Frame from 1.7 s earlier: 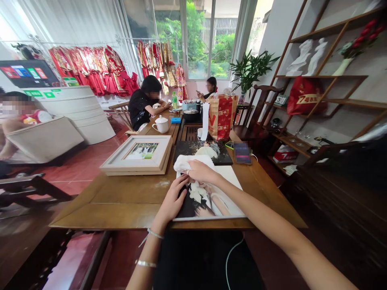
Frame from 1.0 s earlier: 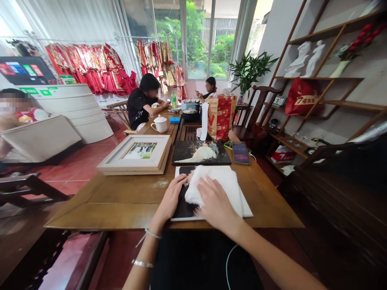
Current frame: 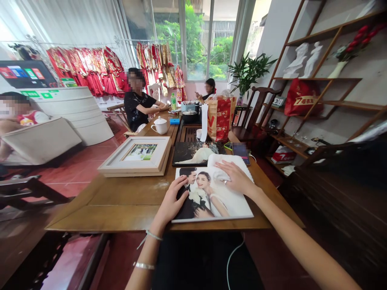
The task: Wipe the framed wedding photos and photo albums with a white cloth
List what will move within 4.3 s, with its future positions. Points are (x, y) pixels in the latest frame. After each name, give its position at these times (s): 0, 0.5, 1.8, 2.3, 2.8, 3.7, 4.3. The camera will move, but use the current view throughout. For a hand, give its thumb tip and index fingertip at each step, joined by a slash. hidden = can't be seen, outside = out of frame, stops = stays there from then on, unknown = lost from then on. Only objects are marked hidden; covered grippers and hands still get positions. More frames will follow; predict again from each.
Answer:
white cloth: (230, 170) (240, 217) (230, 198) (218, 163) (226, 216) (218, 202) (218, 185)
right hand: (226, 181)/(214, 167) (246, 240)/(218, 215) (237, 221)/(210, 199) (215, 174)/(204, 162) (236, 245)/(203, 215) (217, 229)/(196, 200) (210, 200)/(201, 179)

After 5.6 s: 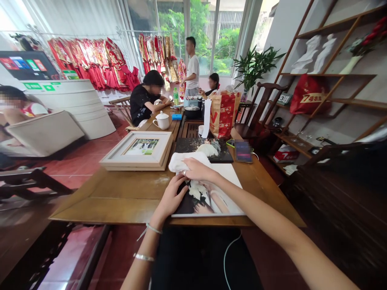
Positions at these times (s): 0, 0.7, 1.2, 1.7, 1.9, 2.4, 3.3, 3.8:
white cloth: (189, 163) (236, 179) (199, 230) (230, 188) (231, 169) (237, 202) (232, 190) (227, 172)
right hand: (185, 172)/(178, 169) (225, 189)/(218, 175) (185, 264)/(176, 226) (225, 199)/(211, 181) (229, 182)/(214, 168) (241, 220)/(219, 204) (233, 211)/(210, 191) (227, 188)/(209, 173)

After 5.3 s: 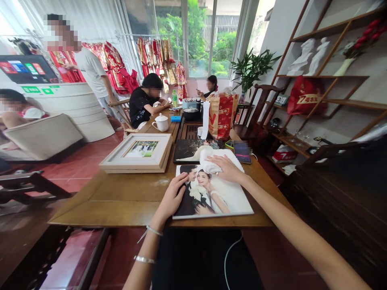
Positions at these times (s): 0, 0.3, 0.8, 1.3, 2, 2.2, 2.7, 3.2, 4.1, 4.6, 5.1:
white cloth: (221, 162) (221, 183) (220, 186) (215, 180) (228, 172) (221, 183) (212, 225) (214, 167) (218, 192) (226, 216) (225, 169)
right hand: (218, 173)/(206, 162) (224, 203)/(202, 185) (224, 206)/(200, 186) (213, 197)/(196, 178) (217, 186)/(209, 171) (210, 194)/(204, 175) (201, 258)/(186, 223) (206, 175)/(200, 169) (204, 209)/(199, 192) (228, 241)/(203, 216) (228, 182)/(210, 169)

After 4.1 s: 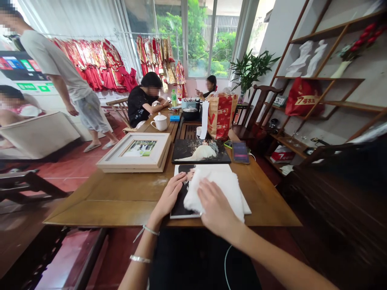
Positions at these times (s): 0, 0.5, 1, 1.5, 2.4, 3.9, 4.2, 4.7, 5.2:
white cloth: (215, 192) (223, 216) (223, 169) (232, 205) (226, 172) (227, 209) (221, 179) (216, 181) (216, 190)
left hand: (181, 183)/(188, 177) (186, 188)/(190, 178) stops
right hand: (201, 209)/(196, 191) (224, 241)/(200, 216) (225, 182)/(207, 169) (235, 224)/(211, 204) (223, 187)/(208, 171) (231, 235)/(205, 205) (218, 197)/(203, 177) (214, 200)/(197, 179) (215, 213)/(195, 188)

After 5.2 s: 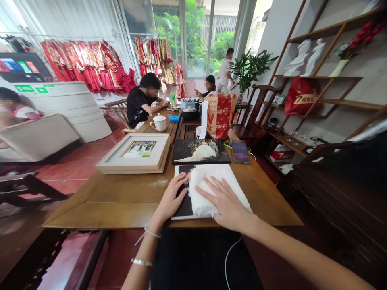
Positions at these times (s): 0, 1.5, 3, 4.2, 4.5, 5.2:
white cloth: (218, 191) (208, 218) (214, 166) (225, 168) (222, 190) (219, 171)
right hand: (217, 214)/(196, 189) (195, 242)/(185, 208) (208, 174)/(200, 165) (218, 182)/(207, 168) (221, 212)/(202, 190) (210, 183)/(202, 168)

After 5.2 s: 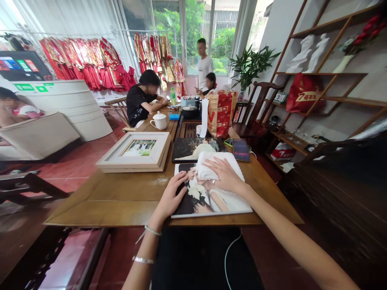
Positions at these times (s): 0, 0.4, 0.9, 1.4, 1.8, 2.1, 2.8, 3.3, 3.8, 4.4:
white cloth: (219, 169) (222, 205) (220, 169) (220, 210) (216, 173) (204, 200) (222, 179) (188, 164) (225, 169) (228, 187)
left hand: (187, 187)/(191, 177) (186, 187)/(191, 177) (187, 187)/(191, 177) (186, 187)/(191, 177) (182, 182)/(189, 175) (179, 179)/(185, 172) (186, 187)/(188, 175) stops
right hand: (210, 182)/(202, 166) (225, 228)/(200, 203) (209, 184)/(201, 167) (225, 237)/(196, 209) (202, 189)/(200, 170) (188, 225)/(182, 194) (209, 186)/(204, 173) (184, 174)/(177, 167) (221, 183)/(209, 170) (224, 202)/(210, 182)

